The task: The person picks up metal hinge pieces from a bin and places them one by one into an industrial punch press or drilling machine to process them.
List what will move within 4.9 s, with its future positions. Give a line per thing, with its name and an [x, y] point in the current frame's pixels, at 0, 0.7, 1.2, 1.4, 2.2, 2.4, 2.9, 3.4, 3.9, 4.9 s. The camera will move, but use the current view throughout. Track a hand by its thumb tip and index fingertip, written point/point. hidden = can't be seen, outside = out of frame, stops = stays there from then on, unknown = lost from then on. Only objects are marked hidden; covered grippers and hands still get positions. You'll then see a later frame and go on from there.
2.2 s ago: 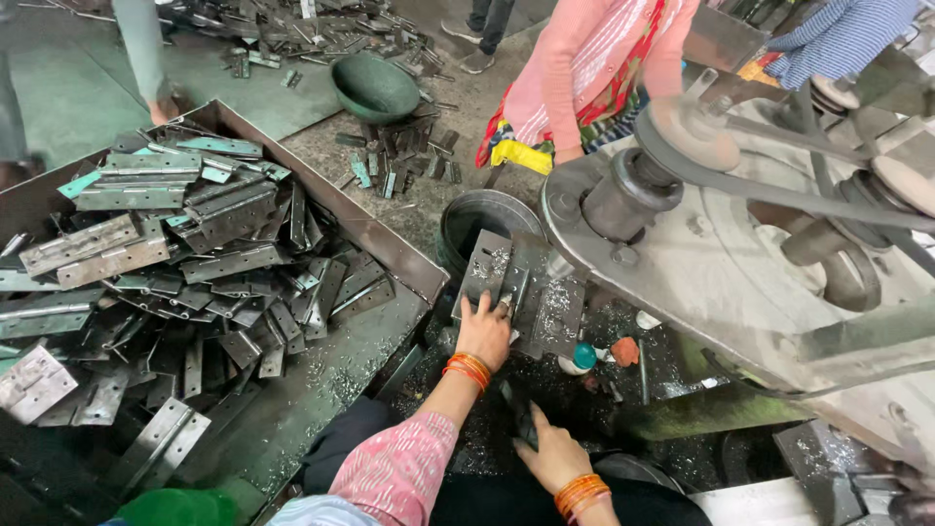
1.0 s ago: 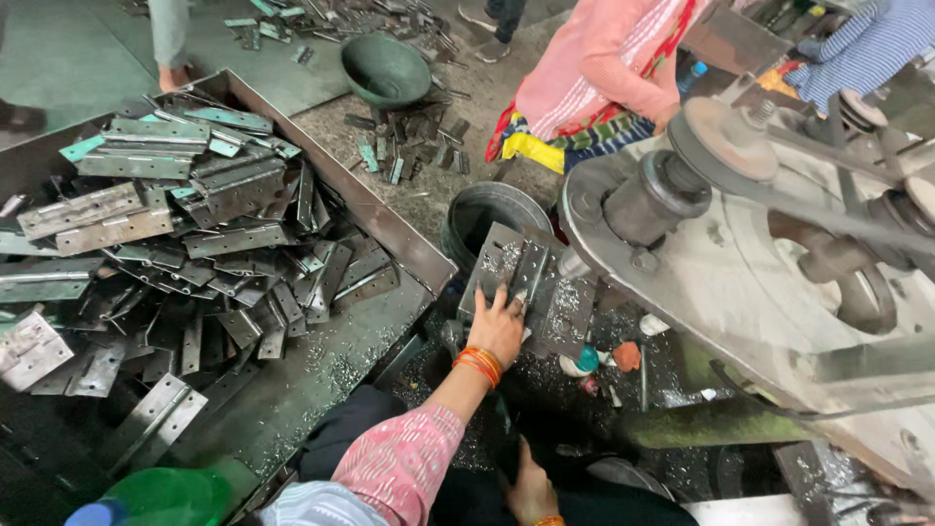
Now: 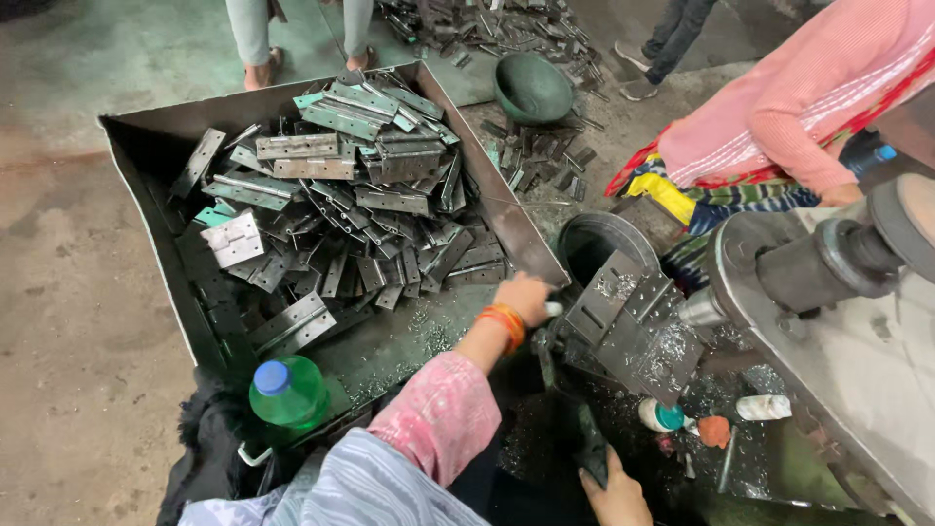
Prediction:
steel hinge: hidden [441, 254] [433, 287] [428, 294] [640, 353] [644, 348] [648, 334] [644, 325] [648, 326] [651, 322]
black machine lever handle: [576, 412] [582, 407] [574, 405] [578, 405] [603, 434] [609, 434] [601, 444] [578, 446] [581, 454] [599, 441]
left hand: [554, 310]/[550, 294] [450, 280]/[453, 258] [427, 318]/[434, 298] [420, 309]/[423, 287] [614, 373]/[618, 349] [616, 387]/[626, 364] [612, 373]/[622, 373] [611, 367]/[612, 359] [618, 358]/[616, 349] [623, 352]/[628, 339]
right hand: [582, 476]/[609, 442] [592, 478]/[618, 437] [583, 472]/[609, 434] [583, 471]/[608, 435] [593, 469]/[621, 436] [598, 469]/[626, 433] [588, 483]/[615, 446] [562, 496]/[600, 458] [565, 495]/[598, 463] [587, 484]/[617, 449]

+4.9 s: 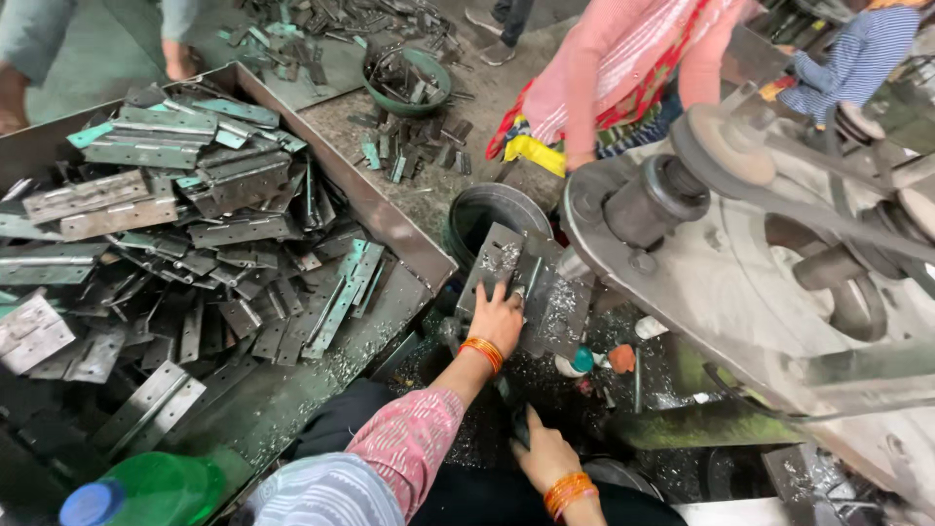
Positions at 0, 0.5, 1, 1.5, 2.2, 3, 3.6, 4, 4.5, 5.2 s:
steel hinge: [530, 282] [531, 274] [530, 274] [535, 268] [533, 278] [522, 314] [561, 326] [532, 310] [514, 298] [502, 291]
black machine lever handle: [514, 406] [495, 430] [503, 418] [506, 415] [517, 407] [520, 410] [534, 433] [534, 433] [521, 398] [519, 399]
left hand: [513, 318]/[515, 304] [515, 319]/[518, 298] [518, 308]/[516, 289] [518, 307]/[520, 281] [525, 322]/[524, 295] [506, 362]/[510, 342] [519, 307]/[518, 287] [522, 347]/[526, 311] [500, 355]/[524, 327] [480, 337]/[510, 320]
right hand: [513, 449]/[533, 406] [487, 470]/[511, 433] [499, 463]/[521, 420] [502, 461]/[524, 419] [515, 449]/[533, 405] [511, 443]/[532, 401] [570, 356]/[585, 342] [528, 374]/[536, 329] [511, 448]/[534, 401] [510, 438]/[522, 417]

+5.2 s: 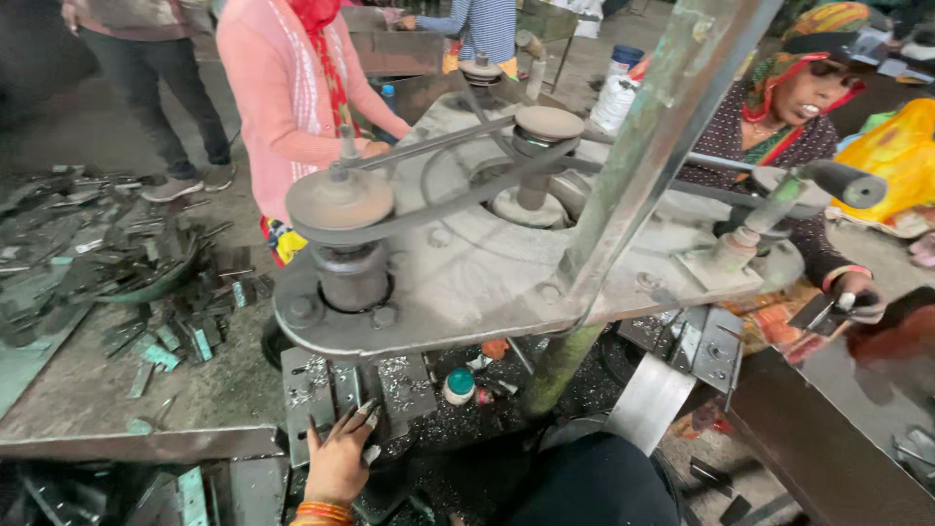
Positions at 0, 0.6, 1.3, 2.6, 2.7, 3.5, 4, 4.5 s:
steel hinge: [355, 394] [364, 382] [365, 375] [367, 356] [367, 359] [359, 348] stops
black machine lever handle: [421, 487] [421, 487] [420, 481] [453, 503] [454, 505] [451, 506] [393, 490] [399, 480]
left hand: [358, 459]/[374, 419] [366, 426]/[364, 414] [369, 425]/[369, 406] [377, 407]/[371, 399] [378, 408]/[371, 403] [368, 402]/[355, 388] outside outside
right hand: [454, 512]/[455, 479] outside/[443, 467] [454, 522]/[443, 467] outside/[471, 486] outside/[474, 483] outside/[466, 481] [447, 517]/[436, 465] [450, 512]/[438, 458]

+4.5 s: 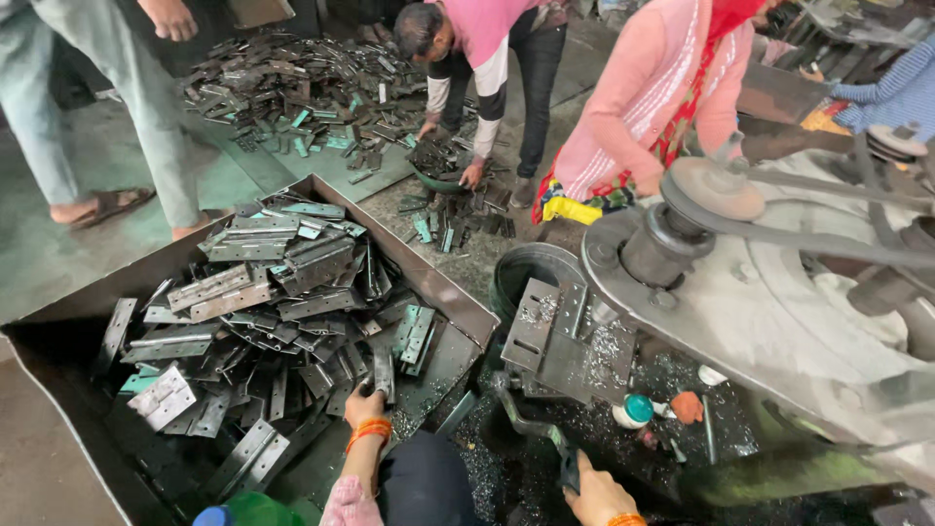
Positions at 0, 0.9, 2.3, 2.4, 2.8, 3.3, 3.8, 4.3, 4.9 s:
steel hinge: [377, 371] [567, 357] [570, 339] [567, 338] [570, 336] [574, 331] [579, 323] [576, 315] [574, 345]
black machine lever handle: [548, 432] [568, 451] [563, 473] [563, 464] [559, 486] [567, 460] [562, 479] [556, 490] [568, 455]
left hand: [382, 386]/[373, 372] [554, 409]/[559, 390] [557, 379]/[554, 374] [558, 379]/[555, 374] [561, 378]/[557, 375] [561, 368]/[561, 366] [565, 367]/[565, 350] [564, 360]/[562, 341] [553, 398]/[553, 379]
right hand: [567, 494]/[582, 446] [570, 489]/[588, 444] [566, 523]/[583, 472] [569, 507]/[584, 457] outside/[579, 486] [574, 506]/[589, 460] outside/[586, 481] outside/[576, 490] [575, 500]/[589, 451]

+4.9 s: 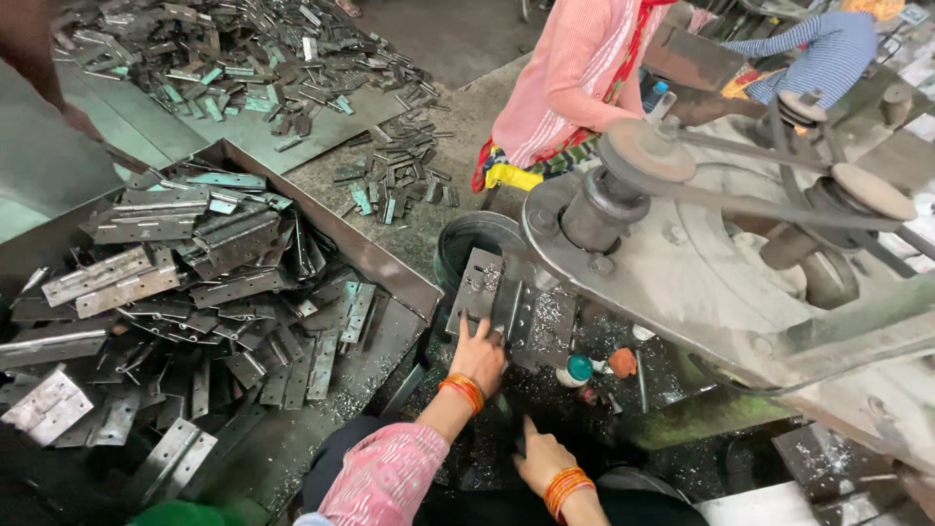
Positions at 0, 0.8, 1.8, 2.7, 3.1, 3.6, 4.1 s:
steel hinge: [513, 313] [525, 360] [517, 323] [515, 304] [513, 301] [518, 289] [516, 289]
black machine lever handle: [510, 419] [531, 449] [524, 419] [506, 443] [513, 427] [508, 443] [501, 448]
left hand: [494, 366]/[493, 348] [499, 349]/[497, 333] [504, 363]/[506, 340] [503, 338]/[501, 325] [499, 338]/[498, 328] [505, 335]/[505, 325] [503, 333]/[500, 317]
right hand: [517, 460]/[529, 414] [533, 402]/[555, 376] [528, 440]/[546, 394] [505, 492]/[526, 444] [516, 475]/[531, 428] [508, 489]/[528, 447] [505, 497]/[524, 448]

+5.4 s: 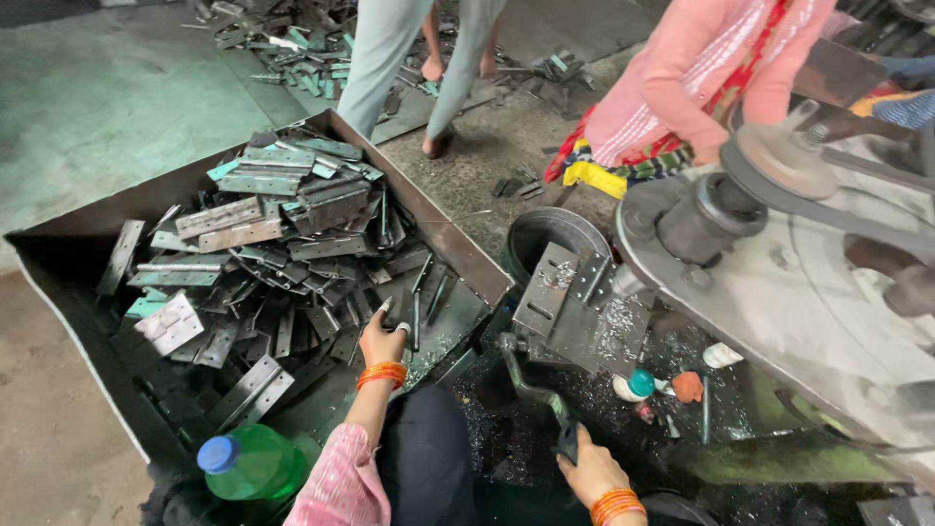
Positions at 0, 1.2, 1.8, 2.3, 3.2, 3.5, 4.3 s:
steel hinge: [397, 311] [586, 314] [587, 313] [587, 308] [594, 292] [592, 284] [597, 295]
black machine lever handle: [549, 400] [556, 444] [567, 433] [561, 440] [567, 426] [561, 439] [554, 442]
left hand: [404, 326]/[386, 305] [562, 360]/[565, 345] [567, 348]/[567, 343] [570, 339]/[569, 335] [580, 331]/[579, 312] [576, 321]/[580, 300] [577, 326]/[576, 309]
right hand: [559, 459]/[582, 423] [552, 492]/[577, 448] [565, 477]/[587, 437] [559, 483]/[585, 442] [568, 474]/[589, 433] [558, 491]/[580, 446] [548, 490]/[574, 448]

